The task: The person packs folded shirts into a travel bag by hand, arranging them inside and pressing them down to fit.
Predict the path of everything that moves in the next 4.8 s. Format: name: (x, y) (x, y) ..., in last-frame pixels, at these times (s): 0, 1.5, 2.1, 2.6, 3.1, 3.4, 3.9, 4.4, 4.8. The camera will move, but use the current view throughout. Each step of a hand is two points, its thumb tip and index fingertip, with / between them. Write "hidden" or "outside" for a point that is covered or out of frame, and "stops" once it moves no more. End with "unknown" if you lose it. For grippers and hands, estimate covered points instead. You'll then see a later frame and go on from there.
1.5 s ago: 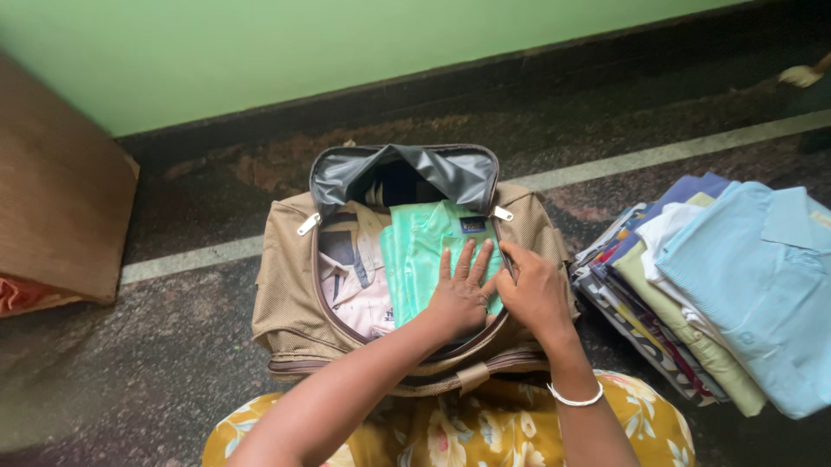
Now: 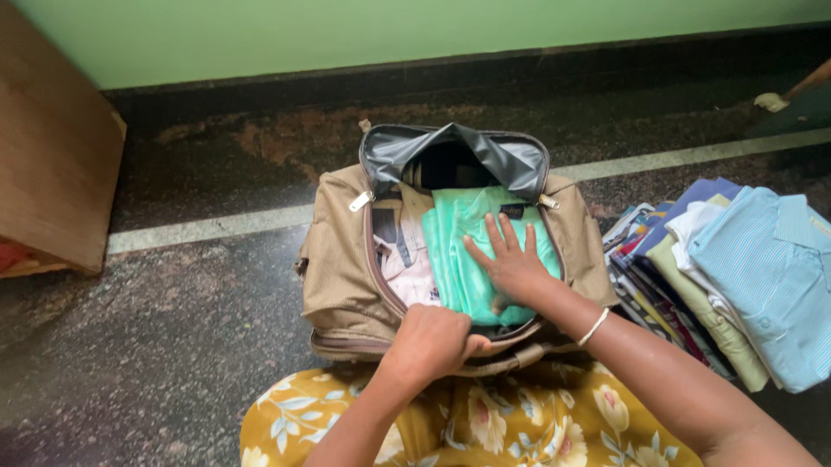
right hand: (500, 317)/(466, 238) (466, 270)/(479, 192) (516, 321)/(487, 227) (504, 320)/(482, 228) (454, 290)/(424, 258) (452, 295)/(423, 259) (518, 304)/(501, 218) (509, 305)/(500, 216) (487, 323)/(459, 238)

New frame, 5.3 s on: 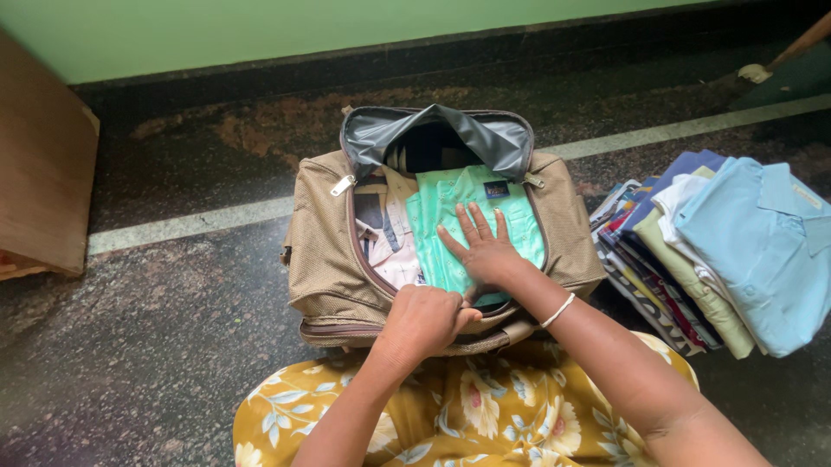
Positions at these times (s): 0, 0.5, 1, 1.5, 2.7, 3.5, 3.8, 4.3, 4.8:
light blue striped shirt: (758, 248) (758, 248) (758, 248) (768, 246) outside (427, 289) (408, 294) (407, 295) (421, 281)
left hand: (479, 315)/(450, 314) (480, 316)/(451, 317) (482, 316)/(448, 322) (481, 316)/(448, 323) (482, 315)/(448, 323) (407, 264)/(428, 245) (386, 275)/(409, 259) (387, 273)/(412, 261) (398, 256)/(426, 247)
right hand: (468, 311)/(439, 227) (467, 301)/(456, 232) (706, 259)/(745, 235) (733, 285)/(742, 249) outside (456, 319)/(436, 287) (448, 358)/(416, 340) (440, 356)/(410, 345) (440, 284)/(424, 273)

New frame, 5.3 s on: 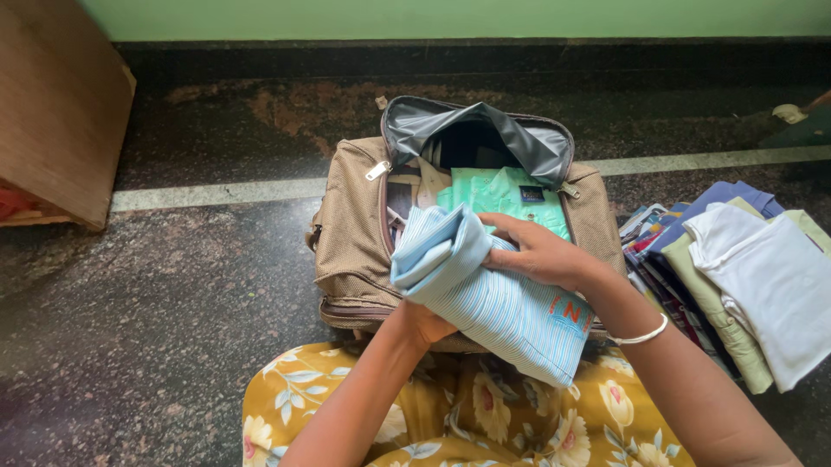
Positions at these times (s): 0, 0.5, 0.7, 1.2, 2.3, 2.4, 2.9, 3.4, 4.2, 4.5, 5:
light blue striped shirt: (483, 292) (486, 311) (487, 298) (485, 319) (583, 140) (528, 121) (445, 150) (467, 147) (471, 141) (475, 147) (454, 150)
tan travel bag: (467, 236) (467, 236) (467, 236) (467, 236) (475, 236) (471, 232) (471, 232) (472, 228) (467, 214) (471, 224) (461, 223)
left hand: (451, 244)/(483, 245) (444, 245)/(458, 238) (428, 224)/(449, 220) (416, 210)/(419, 206) (420, 137)/(426, 135) (419, 127)/(432, 119) (409, 128)/(428, 121) (406, 136)/(427, 119) (421, 215)/(420, 196) (426, 223)/(425, 203) (433, 240)/(436, 216)
right hand: (484, 259)/(469, 219) (493, 281)/(467, 272) (496, 271)/(475, 265) (488, 296)/(470, 284) (557, 172)/(587, 149) (536, 158)/(563, 149) (444, 162)/(441, 154) (446, 174)/(439, 145) (416, 158)/(426, 167) (411, 165)/(421, 155) (485, 150)/(468, 124)

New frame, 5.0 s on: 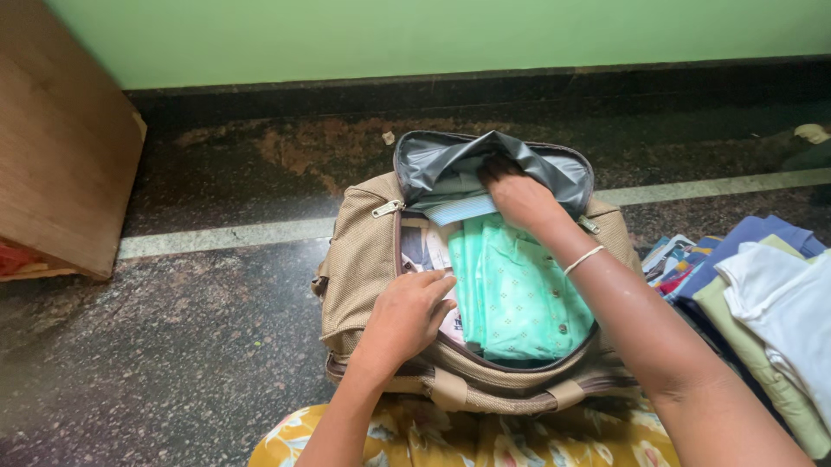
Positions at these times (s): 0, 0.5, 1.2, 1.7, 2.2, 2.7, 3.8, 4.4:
light blue striped shirt: (467, 195) (466, 191) (468, 187) (463, 190) (486, 194) (491, 182) (463, 188) (454, 190)
left hand: (450, 305)/(453, 279) (452, 304)/(452, 280) (451, 300)/(451, 276) (452, 306)/(451, 281) (452, 299)/(452, 274) (477, 346)/(447, 343) (497, 374)/(462, 359) (510, 377)/(467, 365)
right hand: (500, 193)/(482, 168) (499, 215)/(476, 180) (498, 215)/(500, 208) (490, 222)/(487, 183) (414, 217)/(418, 208) (430, 205)/(440, 197) (447, 198)/(470, 158) (445, 201)/(448, 171)

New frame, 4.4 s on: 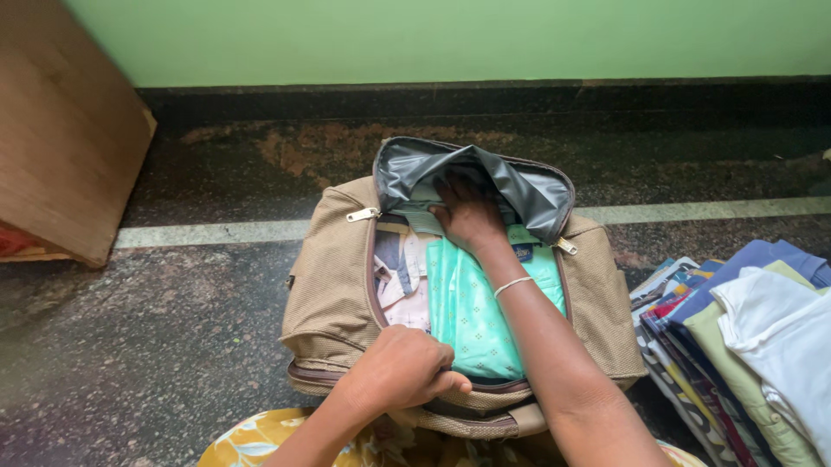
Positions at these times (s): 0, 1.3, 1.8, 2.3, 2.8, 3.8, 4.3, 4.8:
light blue striped shirt: (441, 198) (481, 199) (479, 199) (487, 194) (470, 202) (453, 199) (461, 205) (461, 205)
left hand: (469, 390)/(429, 375) (473, 399)/(439, 380) (469, 392)/(439, 375) (469, 393)/(434, 377) (471, 396)/(434, 379) (469, 382)/(436, 368) (489, 378)/(445, 385) (456, 265)/(453, 194)
right hand: (431, 209)/(437, 180) (413, 212)/(433, 193) (406, 229)/(412, 222) (427, 222)/(444, 222) (389, 218)/(404, 203) (454, 242)/(471, 200) (515, 360)/(520, 362) (513, 358)/(517, 358)

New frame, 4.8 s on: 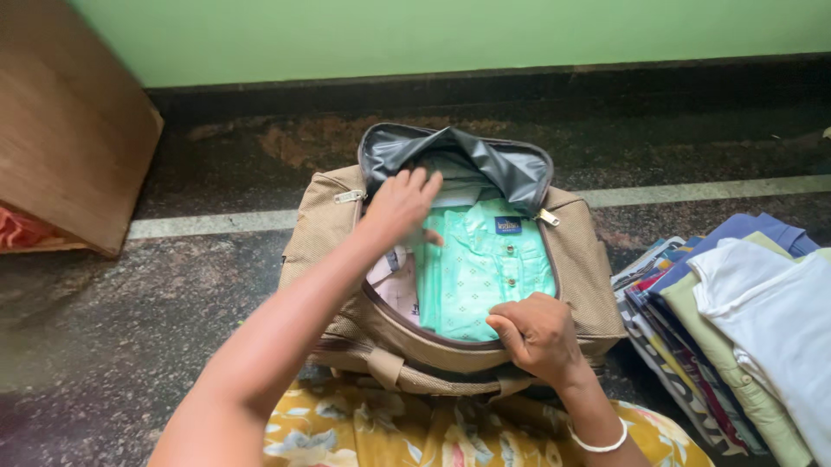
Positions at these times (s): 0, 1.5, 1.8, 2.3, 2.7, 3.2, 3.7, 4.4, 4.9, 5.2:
left hand: (442, 239)/(437, 171) (438, 188)/(446, 166) (444, 190)/(437, 164) (428, 170)/(433, 168) (424, 176)/(430, 174) (427, 185)/(437, 176) (432, 184)/(438, 174) (426, 185)/(435, 170) (431, 173)/(439, 152) (437, 178)/(437, 175)
right hand: (489, 318)/(494, 319) (439, 229)/(456, 177) (464, 187)/(472, 160) (480, 199)/(478, 164) (481, 196)/(478, 165) (477, 200)/(473, 175) stops

